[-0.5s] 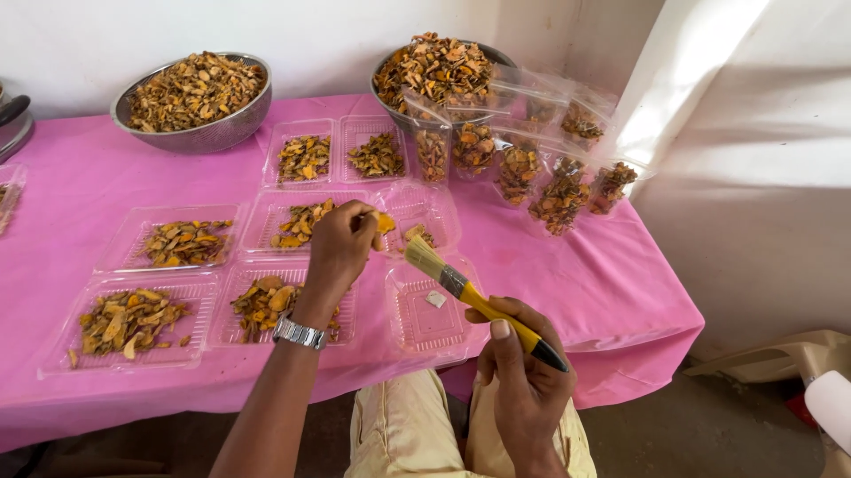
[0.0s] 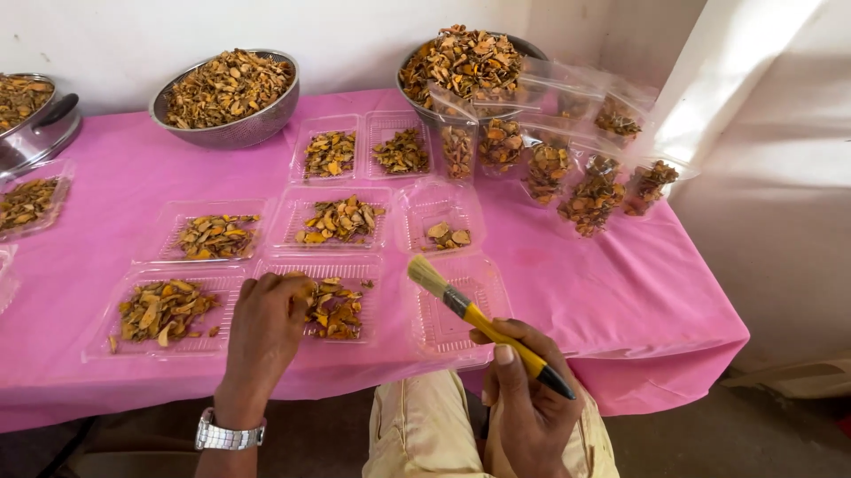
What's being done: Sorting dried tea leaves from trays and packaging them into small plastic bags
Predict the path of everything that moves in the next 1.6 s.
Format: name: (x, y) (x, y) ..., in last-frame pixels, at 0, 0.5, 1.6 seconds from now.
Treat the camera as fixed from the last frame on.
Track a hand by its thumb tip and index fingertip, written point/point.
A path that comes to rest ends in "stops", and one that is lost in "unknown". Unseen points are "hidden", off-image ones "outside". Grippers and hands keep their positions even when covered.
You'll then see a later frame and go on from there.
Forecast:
yellow and black paintbrush: (488, 325) (450, 331) (360, 325)
right hand: (506, 349)/(500, 329) (462, 353)/(457, 329) (375, 348)/(368, 324)

